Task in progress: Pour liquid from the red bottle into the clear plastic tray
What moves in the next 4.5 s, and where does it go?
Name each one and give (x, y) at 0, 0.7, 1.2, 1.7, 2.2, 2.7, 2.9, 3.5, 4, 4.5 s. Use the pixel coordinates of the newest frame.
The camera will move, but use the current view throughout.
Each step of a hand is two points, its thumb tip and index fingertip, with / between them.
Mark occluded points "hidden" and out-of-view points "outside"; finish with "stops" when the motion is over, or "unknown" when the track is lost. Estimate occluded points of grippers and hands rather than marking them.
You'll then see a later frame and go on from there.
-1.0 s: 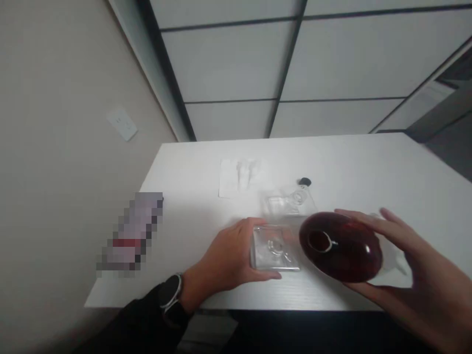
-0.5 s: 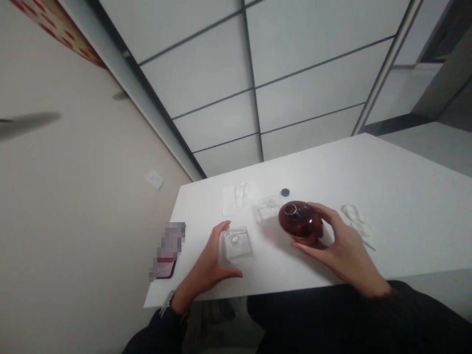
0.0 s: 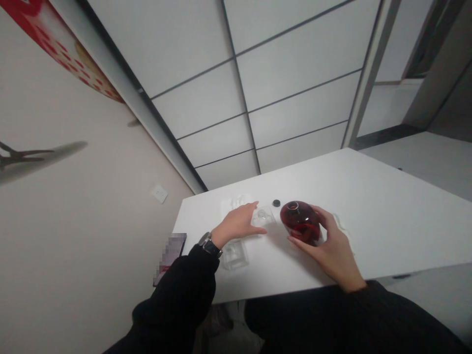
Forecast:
red bottle: (300, 222) (295, 225) (292, 223) (294, 221) (296, 223) (291, 225) (285, 231) (282, 230) (286, 229) (283, 226)
clear square plastic container: (263, 217) (255, 247) (250, 247) (248, 239) stops
left hand: (267, 233)/(261, 204) (250, 266)/(244, 220) (240, 261)/(239, 226) (279, 319)/(273, 263) (333, 333)/(325, 298) (237, 265)/(224, 245) (246, 268)/(229, 228) (257, 270)/(241, 224) stops
right hand: (290, 233)/(305, 207) (286, 238)/(300, 210) (284, 234)/(297, 211) (283, 231)/(303, 209) (283, 234)/(303, 210) (284, 235)/(297, 212) (282, 238)/(287, 215) (291, 234)/(277, 216) (298, 235)/(275, 220) (297, 231)/(271, 218)

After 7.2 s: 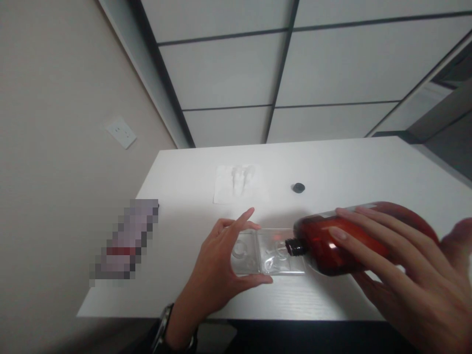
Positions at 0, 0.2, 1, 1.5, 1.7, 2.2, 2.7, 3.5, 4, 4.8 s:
left hand: (265, 281)/(257, 213) (265, 279)/(257, 212) (263, 278)/(256, 225) (262, 275)/(257, 223) (261, 276)/(257, 227) (263, 276)/(256, 216) (264, 277)/(256, 214) (266, 279)/(258, 219) (265, 278)/(257, 217) (265, 277)/(256, 212)

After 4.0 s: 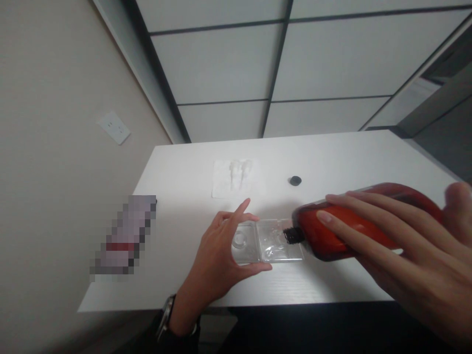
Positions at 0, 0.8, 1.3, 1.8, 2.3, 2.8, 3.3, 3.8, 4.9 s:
left hand: (265, 267)/(256, 208) (265, 266)/(255, 204) (264, 265)/(260, 204) (267, 263)/(279, 213) (265, 262)/(276, 227) (266, 264)/(274, 224) (268, 277)/(269, 210) (265, 268)/(263, 210) (266, 267)/(260, 204)
right hand: (367, 246)/(335, 216) (368, 243)/(333, 219) (363, 241)/(331, 216) (364, 243)/(334, 218) (365, 242)/(333, 219) (371, 243)/(336, 219) (377, 245)/(337, 220) (375, 244)/(333, 220) (397, 249)/(318, 226)

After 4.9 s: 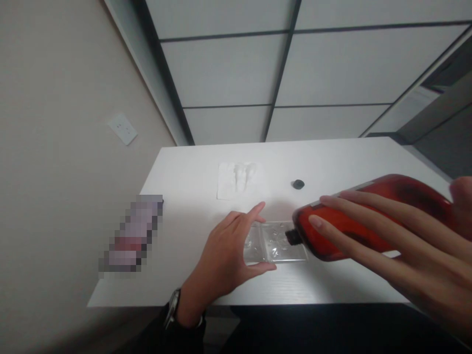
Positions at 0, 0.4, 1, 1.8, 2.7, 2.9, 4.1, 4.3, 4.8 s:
red bottle: (367, 217) (363, 216) (358, 213) (336, 208) (333, 211) (332, 209) (329, 224) (314, 221) (314, 218)
left hand: (270, 267)/(267, 205) (271, 267)/(267, 206) (272, 265)/(268, 206) (272, 254)/(269, 216) (269, 250)/(265, 213) (269, 251)/(266, 212) (268, 241)/(264, 211) (263, 234)/(264, 204) (261, 228)/(249, 182)
right hand: (399, 250)/(325, 226) (395, 253)/(326, 231) (381, 263)/(300, 241) (317, 226)/(291, 227) (319, 225)/(281, 241) (316, 222)/(288, 233) (312, 235)/(337, 199) (301, 234)/(321, 197) (341, 190)/(340, 185)

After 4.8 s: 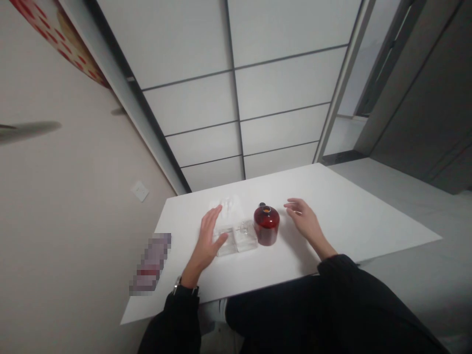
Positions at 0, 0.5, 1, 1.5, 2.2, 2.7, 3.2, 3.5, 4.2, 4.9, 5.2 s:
black bottle cap: (262, 205) (262, 206) (277, 194) (269, 193) (262, 203) (266, 206) (264, 204) stops
white pump dispenser top: (224, 206) (224, 206) (224, 206) (224, 206) (224, 206) (224, 206) (224, 206) (224, 206) (217, 198) (219, 229) (219, 233)
left hand: (229, 231)/(223, 209) (209, 201)/(209, 197) (211, 202)/(212, 198) (214, 203)/(215, 200) (214, 204)/(216, 201) (214, 205)/(216, 202) (214, 205)/(216, 202) (214, 205)/(216, 202) (222, 192)/(219, 191) (222, 231)/(219, 225) (227, 235)/(224, 230)
right hand: (284, 203)/(286, 200) (260, 211)/(255, 207) (278, 196)/(280, 192) (271, 201)/(275, 198) (264, 209)/(259, 204) (264, 215)/(265, 206) (262, 211)/(260, 205) (266, 208)/(258, 205) stops

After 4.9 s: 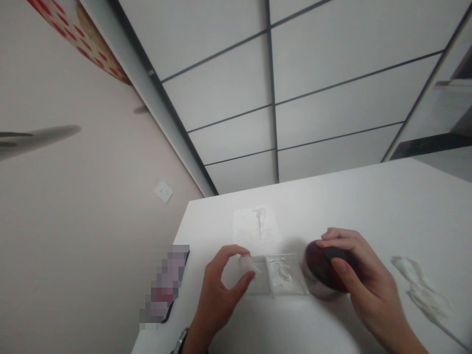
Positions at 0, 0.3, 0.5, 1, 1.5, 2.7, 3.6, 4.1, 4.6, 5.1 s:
white pump dispenser top: (261, 218) (261, 218) (261, 218) (261, 218) (261, 218) (261, 218) (261, 218) (261, 218) (255, 197) (271, 248)
left hand: (251, 269)/(247, 257) (258, 279)/(253, 265) (254, 271)/(248, 262) (267, 285)/(258, 266) (266, 283)/(258, 268) (257, 274)/(255, 267) (261, 276)/(255, 267) (249, 211)/(247, 215) (264, 200)/(259, 195) (275, 256)/(271, 245)

